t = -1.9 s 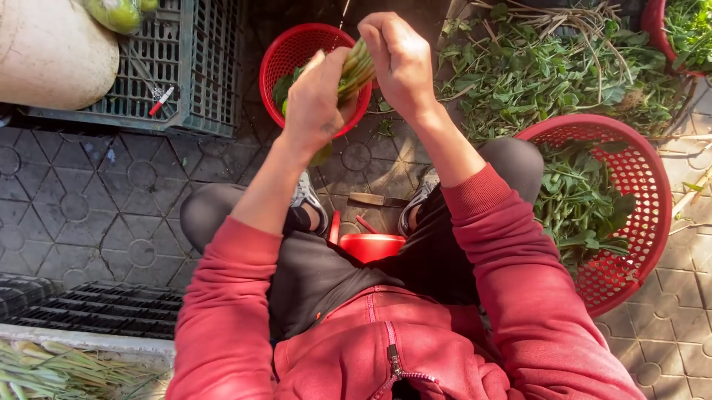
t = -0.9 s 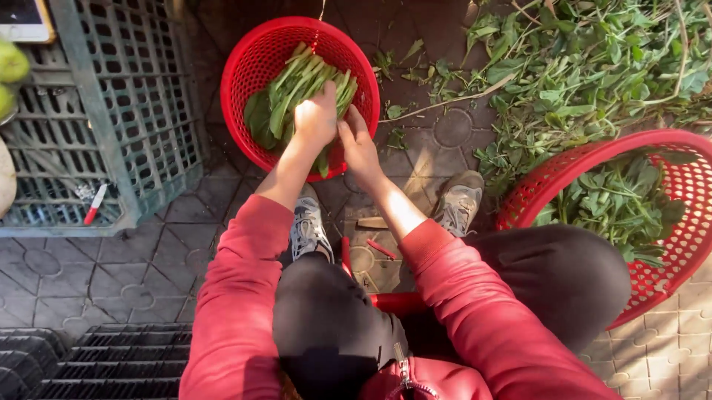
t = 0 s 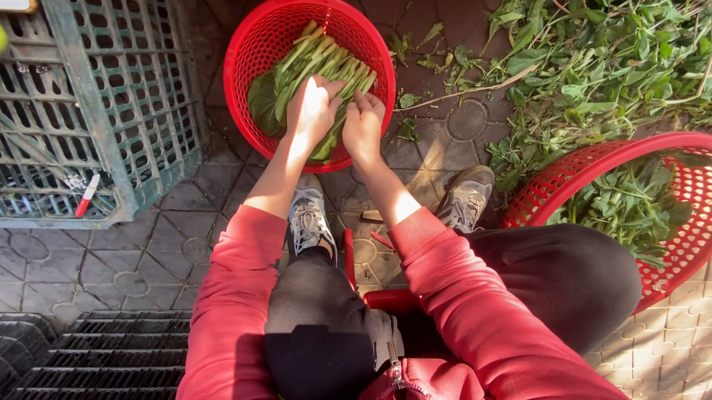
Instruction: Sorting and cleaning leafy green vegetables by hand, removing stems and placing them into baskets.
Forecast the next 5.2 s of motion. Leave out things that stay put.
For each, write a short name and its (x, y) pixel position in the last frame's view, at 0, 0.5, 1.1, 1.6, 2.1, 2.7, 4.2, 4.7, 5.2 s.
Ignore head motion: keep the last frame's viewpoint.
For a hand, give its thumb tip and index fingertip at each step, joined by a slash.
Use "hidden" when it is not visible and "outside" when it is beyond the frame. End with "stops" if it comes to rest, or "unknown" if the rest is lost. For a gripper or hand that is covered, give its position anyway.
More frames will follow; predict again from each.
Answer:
bunch of leafy green stems: (336, 98) (337, 99) (334, 92) (331, 87) (329, 101) (328, 81) (341, 92) (337, 90) (331, 88)
left hand: (341, 99)/(343, 82) (340, 99)/(343, 81) (347, 103)/(345, 93) (346, 104)/(336, 102) (320, 146)/(310, 132) (341, 122)/(342, 100) (327, 79)/(332, 77) (343, 99)/(338, 95) (348, 132)/(344, 117)
right hand: (352, 104)/(357, 91) (344, 111)/(361, 91) (338, 119)/(353, 99) (338, 116)/(345, 100) (375, 116)/(390, 92) (345, 100)/(352, 75) (349, 111)/(357, 83) (362, 93)/(365, 99) (365, 89)/(365, 100)

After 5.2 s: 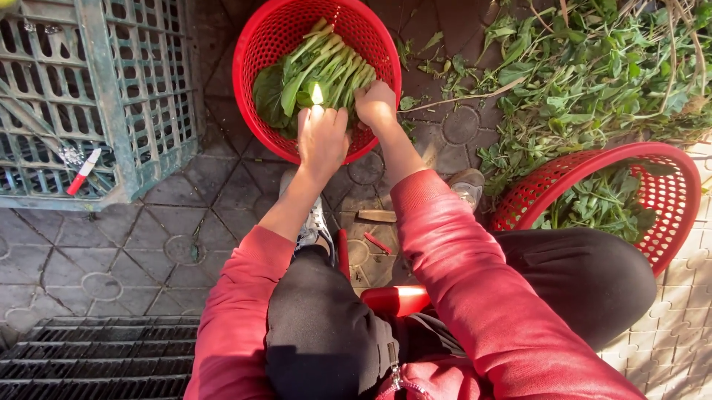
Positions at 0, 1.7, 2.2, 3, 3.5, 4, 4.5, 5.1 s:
bunch of leafy green stems: (332, 87) (329, 104) stops
bunch of leafy green stems: hidden hidden (624, 251) (655, 321) (638, 348) (647, 333) (683, 342) (643, 309)
left hand: (345, 131)/(343, 115) (417, 301)/(428, 281) (561, 363)/(570, 348) (690, 321)/(696, 312) (695, 340)/(685, 329) (693, 331)/(680, 319) outside (692, 296)/(688, 280)
right hand: (362, 91)/(361, 103) (554, 273)/(548, 268) (618, 275)/(615, 278) (555, 264)/(557, 275) (558, 286)/(564, 278) (656, 329)/(674, 335) (636, 284)/(640, 281) (536, 243)/(540, 243)

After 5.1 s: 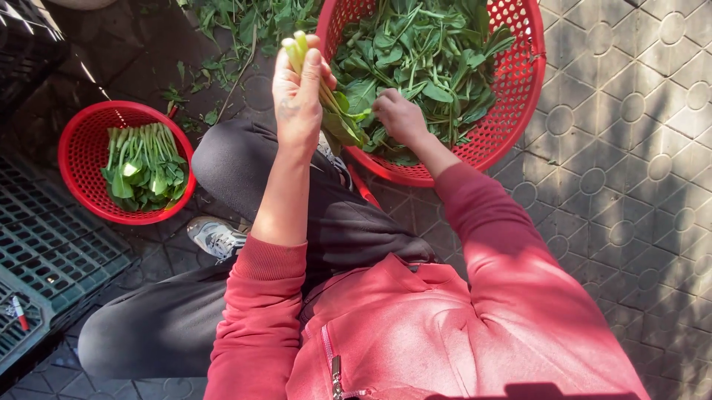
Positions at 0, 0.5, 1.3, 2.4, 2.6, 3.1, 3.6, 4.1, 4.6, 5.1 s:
bunch of leafy green stems: (325, 94) (361, 105) (341, 82) (360, 83) (340, 73) (329, 77) (366, 87) (350, 91) (311, 75) (315, 77)
left hand: (315, 54)/(318, 45) (374, 80)/(374, 78) (339, 54)/(352, 59) (351, 48)/(362, 38) (323, 43)/(338, 43) (325, 49)/(341, 53) (359, 50)/(371, 45) (339, 49)/(356, 40) (292, 38)/(310, 40) (301, 38)/(315, 40)
right hand: (376, 110)/(378, 107) (398, 88)/(402, 83) (435, 3)/outside (360, 77)/(363, 59) (413, 11)/outside (422, 7)/(423, 0) (382, 72)/(397, 61) (350, 75)/(355, 59) (384, 7)/(377, 4) (399, 10)/(403, 11)

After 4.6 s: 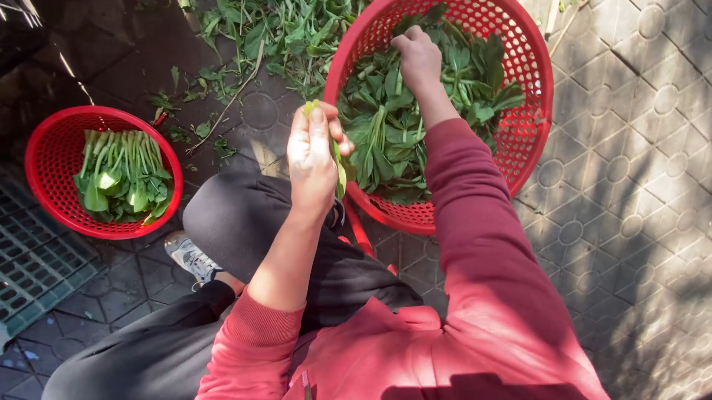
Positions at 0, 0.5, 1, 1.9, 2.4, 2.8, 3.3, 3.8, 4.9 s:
bunch of leafy green stems: (332, 150) (334, 148) (370, 166) (354, 168) (357, 168) (358, 176) (386, 179) (357, 167) (371, 187)
left hand: (316, 112)/(335, 114) (325, 109)/(339, 109) (365, 132)/(376, 124) (343, 134)/(354, 135) (352, 133)/(364, 133) (366, 141)/(373, 140) (385, 155)/(394, 151) (355, 145)/(368, 138) (378, 158)/(386, 152)
right hand: (405, 48)/(398, 43) (421, 59)/(425, 59) (375, 161)/(395, 144) (446, 172)/(447, 163) (448, 126)/(446, 132) (442, 145)/(443, 148) (391, 174)/(401, 167) (368, 174)/(374, 157) (494, 151)/(503, 151)

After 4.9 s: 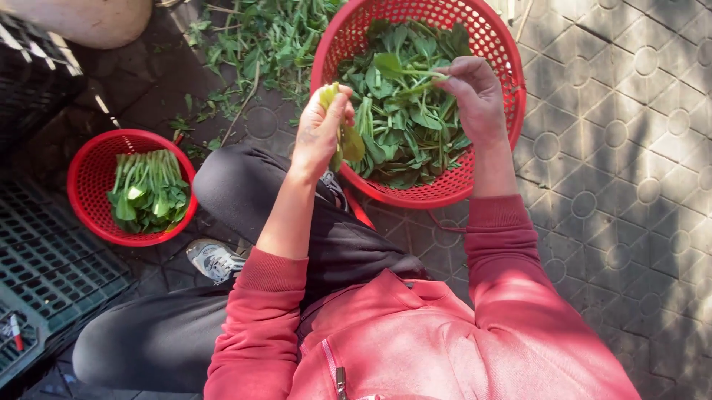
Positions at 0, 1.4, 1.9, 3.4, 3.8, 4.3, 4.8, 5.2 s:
bunch of leafy green stems: (343, 127) (346, 117) (348, 119) (338, 118) (334, 114) (338, 116) (348, 119) (350, 125)
left hand: (343, 96)/(350, 94) (336, 86)/(345, 87) (341, 90)/(345, 85) (330, 89)/(332, 74) (327, 86)/(331, 73) (325, 86)/(330, 83) (338, 86)/(342, 85) (351, 94)/(352, 87)
right hand: (445, 78)/(450, 73) (411, 85)/(408, 77) (381, 88)/(388, 79) (335, 92)/(336, 81) (337, 93)/(333, 81) (417, 77)/(414, 73) (418, 105)/(419, 101) (380, 104)/(387, 86)

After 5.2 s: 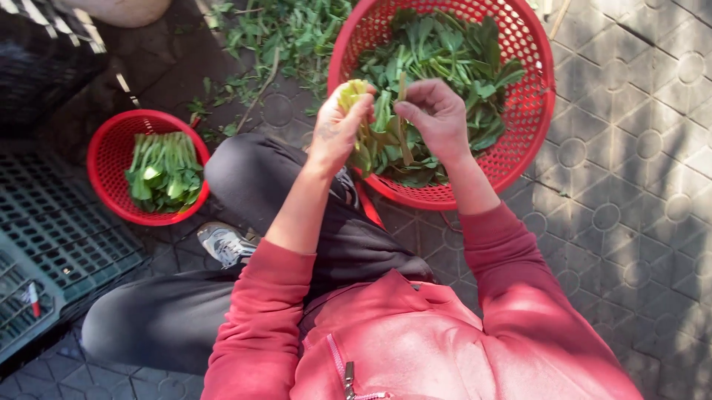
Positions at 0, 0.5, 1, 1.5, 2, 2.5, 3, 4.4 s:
bunch of leafy green stems: (365, 127) (360, 126) (356, 118) (346, 115) (338, 115) (347, 107) (353, 113) (348, 104)
left hand: (368, 96)/(370, 88) (353, 88)/(355, 79) (345, 85)/(347, 78) (339, 85)/(338, 75) (329, 83)/(329, 77) (329, 76)/(334, 74) (349, 81)/(350, 75) (334, 77)/(337, 71)
right hand: (397, 106)/(406, 89) (360, 102)/(364, 93) (418, 59)/(424, 56) (353, 88)/(355, 76) (343, 98)/(342, 89) (457, 75)/(448, 66) (440, 70)/(441, 65) (421, 82)/(428, 78)

